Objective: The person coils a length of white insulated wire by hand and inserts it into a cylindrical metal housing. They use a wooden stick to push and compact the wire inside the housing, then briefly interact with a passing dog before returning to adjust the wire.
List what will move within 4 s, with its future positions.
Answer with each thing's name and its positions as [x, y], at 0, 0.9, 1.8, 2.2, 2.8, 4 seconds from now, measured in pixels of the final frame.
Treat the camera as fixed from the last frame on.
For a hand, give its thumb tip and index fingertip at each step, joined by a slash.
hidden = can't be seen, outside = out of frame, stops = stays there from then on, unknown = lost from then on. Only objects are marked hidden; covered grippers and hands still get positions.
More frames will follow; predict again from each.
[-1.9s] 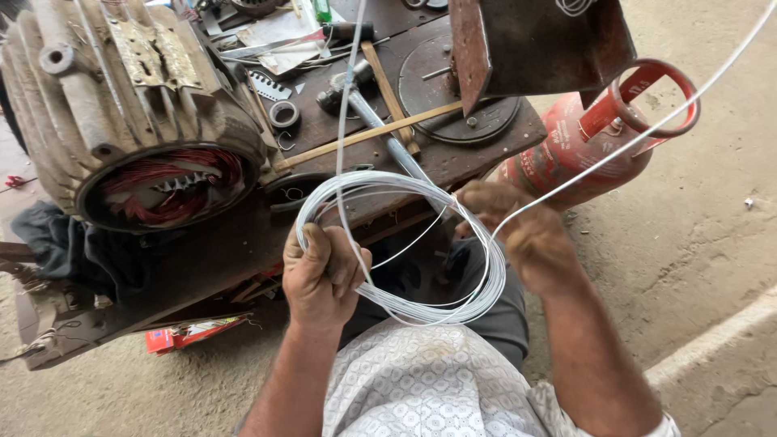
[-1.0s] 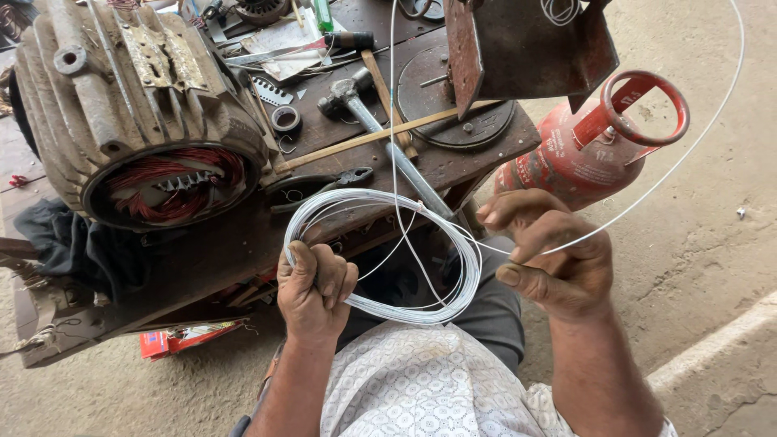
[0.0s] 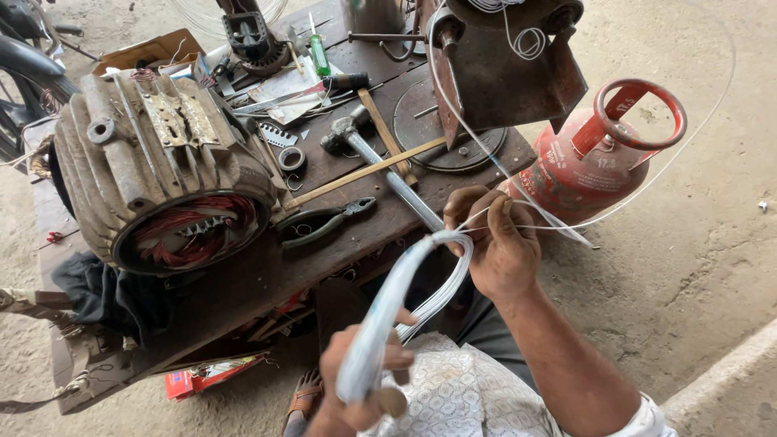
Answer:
coil of white insulated wire: [403, 310] [369, 257] [464, 278] [497, 337] [527, 341] [541, 329]
left hand: [397, 385]/[417, 345] [440, 314]/[433, 258] [493, 349]/[481, 308] [523, 266]/[513, 242] [491, 298]/[499, 263] [467, 285]/[473, 266]
right hand: [507, 201]/[476, 222] [496, 279]/[486, 247] [502, 320]/[491, 300] [553, 361]/[539, 336] [593, 353]/[581, 326] [537, 295]/[525, 263]

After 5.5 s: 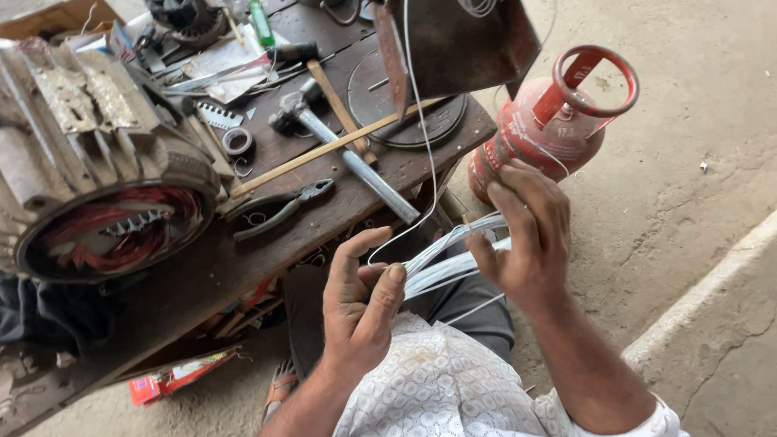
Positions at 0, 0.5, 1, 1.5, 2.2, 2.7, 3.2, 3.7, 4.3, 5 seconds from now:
coil of white insulated wire: [455, 255] [494, 260] [498, 262] [503, 249] [512, 281] [506, 276] [519, 275] [531, 238] [496, 232] [497, 210]
left hand: [396, 274]/[390, 239] [406, 269]/[392, 233] [422, 256]/[413, 232] [427, 289]/[440, 266] [444, 375]/[469, 362] [476, 347]/[480, 261] [496, 309]/[483, 276] [443, 291]/[438, 223] [406, 220]/[403, 159] [417, 237]/[390, 200]
right hand: [467, 230]/[498, 188] [530, 232]/[625, 193] [562, 264]/[554, 241] [615, 227]/[594, 237] [570, 177]/[598, 157] [583, 190]/[590, 174] [575, 200]/[579, 189] [631, 155]/[630, 141] [655, 206]/[677, 106] [571, 157]/[579, 137]

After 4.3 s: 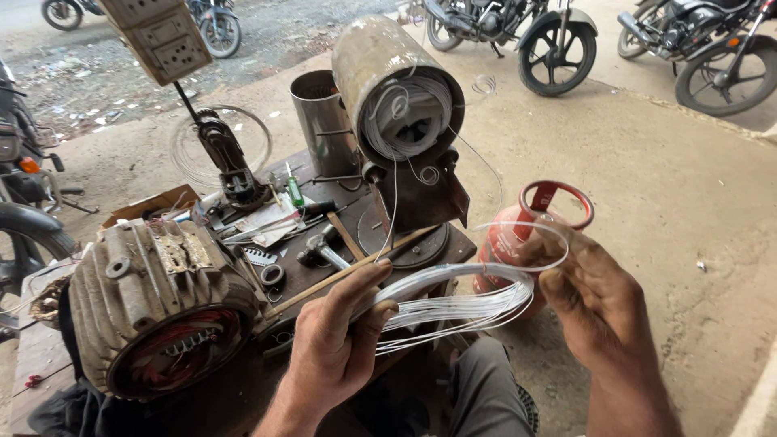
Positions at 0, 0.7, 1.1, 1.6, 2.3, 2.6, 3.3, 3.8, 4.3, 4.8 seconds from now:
coil of white insulated wire: [447, 303] [452, 294] [513, 340] [500, 338] [538, 259] [512, 248] [501, 263] [469, 235] [464, 234] [485, 250]
left hand: [390, 303]/[381, 260] [398, 314]/[374, 284] [344, 292]/[354, 284] [454, 252]/[438, 202] [433, 224]/[449, 208] [431, 215]/[434, 201] [417, 181]/[441, 199] [383, 169]/[401, 179] [382, 180]/[401, 167] [399, 184]/[417, 169]
right hand: [544, 279]/[544, 220] [502, 257]/[503, 244] [588, 218]/[583, 211] [547, 197]/[540, 192] [474, 108]/[434, 123] [470, 127]/[418, 144] [474, 159]/[444, 147] [603, 167]/[527, 154] [522, 251]/[517, 226] [555, 268]/[553, 222]

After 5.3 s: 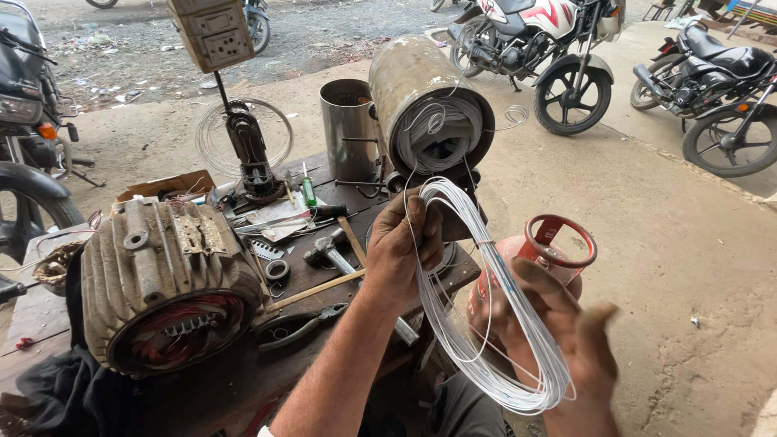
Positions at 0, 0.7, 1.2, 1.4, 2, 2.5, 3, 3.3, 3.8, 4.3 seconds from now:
coil of white insulated wire: [492, 295] [453, 313] [463, 294] [443, 320] [462, 341] [482, 286] [469, 306] [485, 292] [487, 262] [521, 268]
left hand: [412, 198]/[433, 205] [417, 207]/[439, 191] [392, 230]/[403, 193] [411, 251]/[417, 205] [462, 311]/[455, 237] [383, 312]/[366, 241] [388, 293]/[378, 203] [438, 338]/[458, 270] [418, 292]/[431, 290] [403, 200]/[426, 215]
right hand: [598, 308]/[523, 259] [455, 338]/[443, 323] [518, 314]/[524, 279] [475, 337]/[480, 297] [484, 286]/[476, 241] [582, 260]/[588, 239] [539, 306]/[566, 250] [566, 242]/[567, 233] [563, 227]/[553, 209] [738, 303]/[610, 253]

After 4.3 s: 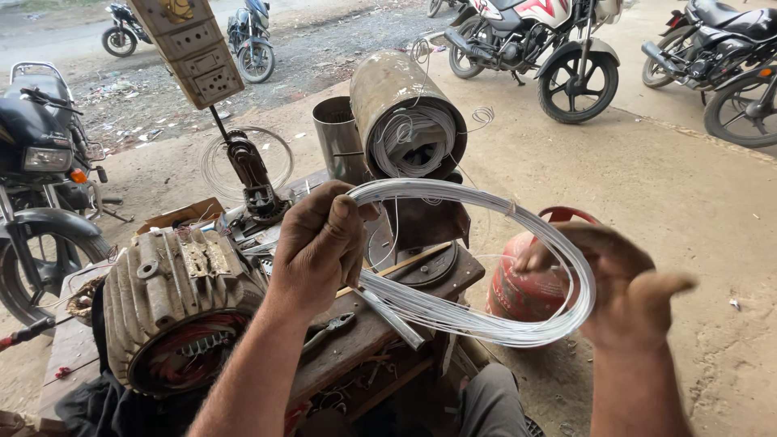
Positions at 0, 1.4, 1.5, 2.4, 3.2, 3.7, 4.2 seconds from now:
coil of white insulated wire: [467, 261] [468, 322] [467, 304] [496, 261] [566, 213] [553, 210] [491, 213]
left hand: [344, 207]/[375, 218] [440, 206]/[435, 181] [429, 199]/[420, 170] [425, 218]/[467, 167] [386, 273]/[390, 259] [449, 314]/[436, 301] [408, 316]/[431, 306]
right hand: [684, 276]/[559, 237] [590, 286]/[569, 238] [571, 345]/[582, 277] [486, 312]/[495, 272] [629, 215]/[606, 190] [620, 199]/[592, 178] [547, 191]/[521, 174]

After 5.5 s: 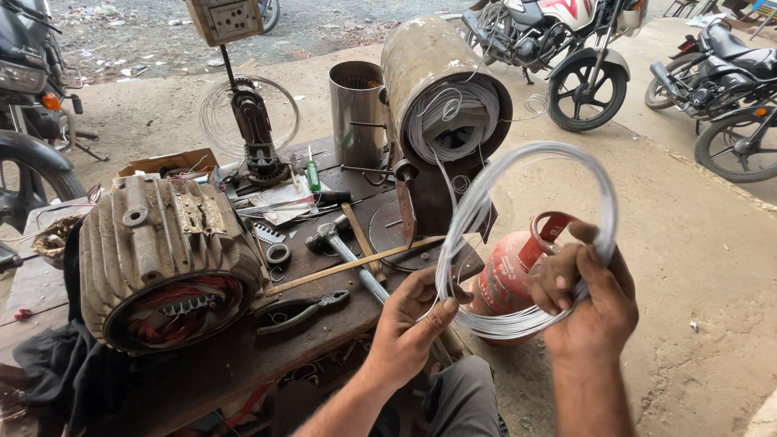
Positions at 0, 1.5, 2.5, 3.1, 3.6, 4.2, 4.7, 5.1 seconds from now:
coil of white insulated wire: [524, 240] [471, 303] [474, 287] [495, 283] [502, 270] [519, 260] [513, 280] [472, 240]
left hand: [452, 308]/[455, 271] [443, 219]/[457, 232] [463, 196]/[477, 211] [445, 195]/[448, 215] [447, 171]/[474, 201] [464, 190]/[488, 193] [463, 219]/[505, 182] [434, 195]/[472, 129]
right hand: [597, 254]/[577, 229] [504, 275]/[504, 240] [499, 260]/[499, 214] [498, 212]/[475, 181] [496, 189]/[471, 164] [500, 165]/[516, 155] [487, 189]/[505, 189] [555, 260]/[560, 183]

